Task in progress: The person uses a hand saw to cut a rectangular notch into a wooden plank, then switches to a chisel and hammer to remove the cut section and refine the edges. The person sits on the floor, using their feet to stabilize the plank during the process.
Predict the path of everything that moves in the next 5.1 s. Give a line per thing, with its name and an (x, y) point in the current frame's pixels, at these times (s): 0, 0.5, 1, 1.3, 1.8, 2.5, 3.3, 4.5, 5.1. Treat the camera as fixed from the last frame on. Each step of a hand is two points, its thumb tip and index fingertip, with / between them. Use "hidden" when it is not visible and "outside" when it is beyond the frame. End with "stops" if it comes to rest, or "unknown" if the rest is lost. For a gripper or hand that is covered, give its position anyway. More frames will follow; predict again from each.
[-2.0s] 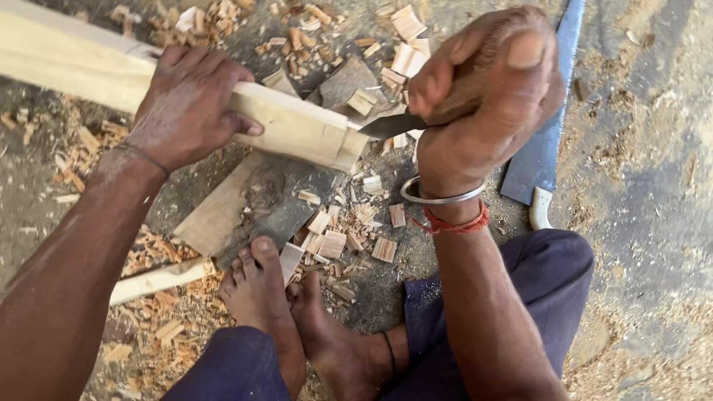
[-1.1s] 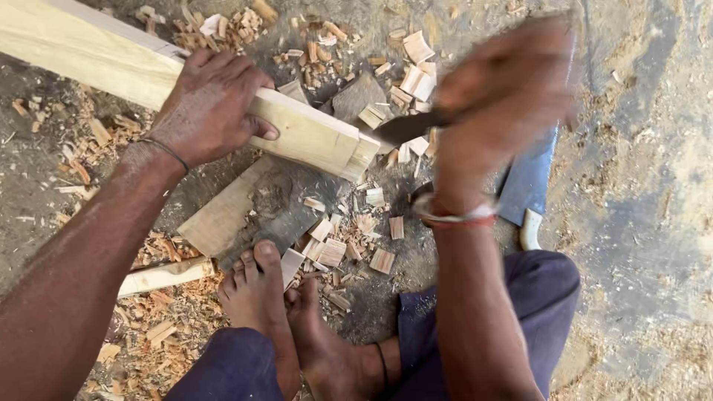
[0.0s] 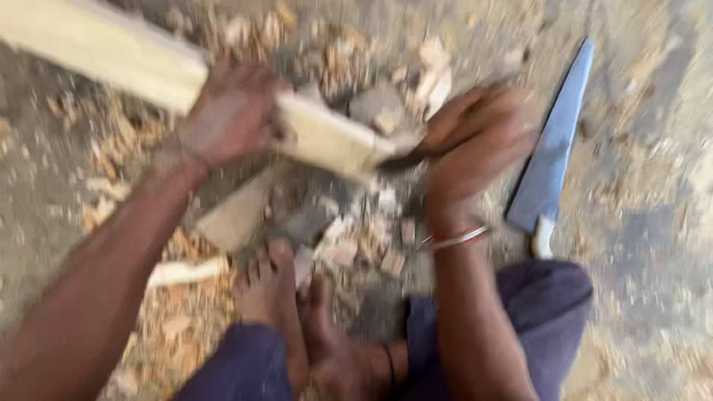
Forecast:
wooden-handled chisel: (435, 148) (483, 116) (431, 123) (435, 123) (436, 123) (415, 136) (421, 137) (434, 141) (468, 128)
right hand: (515, 111)/(475, 115) (599, 68)/(505, 60) (484, 52)/(502, 67) (524, 59)/(486, 65) (515, 63)/(468, 75) (474, 61)/(435, 88) (514, 69)/(470, 79) (546, 82)/(493, 89) (567, 93)/(508, 96)

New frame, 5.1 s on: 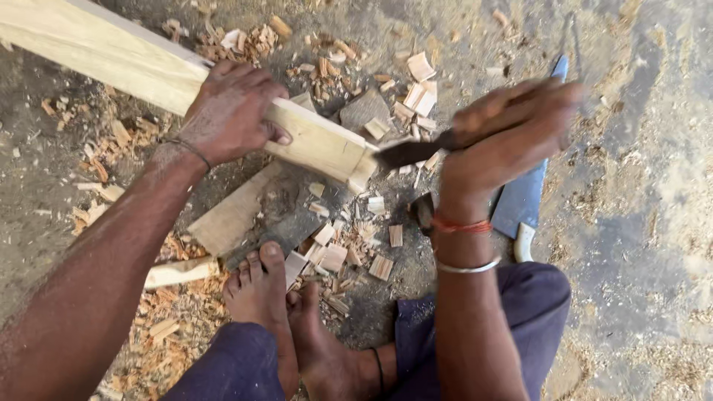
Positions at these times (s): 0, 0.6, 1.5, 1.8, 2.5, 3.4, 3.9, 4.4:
wooden-handled chisel: (452, 138) (421, 146) (456, 139) (438, 150) (413, 156) (451, 135) (439, 137) (395, 161)
right hand: (541, 108)/(489, 109) (524, 98)/(478, 103) (541, 118)/(490, 115) (518, 120)/(474, 112) (502, 114)/(463, 117) (534, 110)/(485, 99) (529, 101)/(474, 97) (486, 106)/(445, 120)

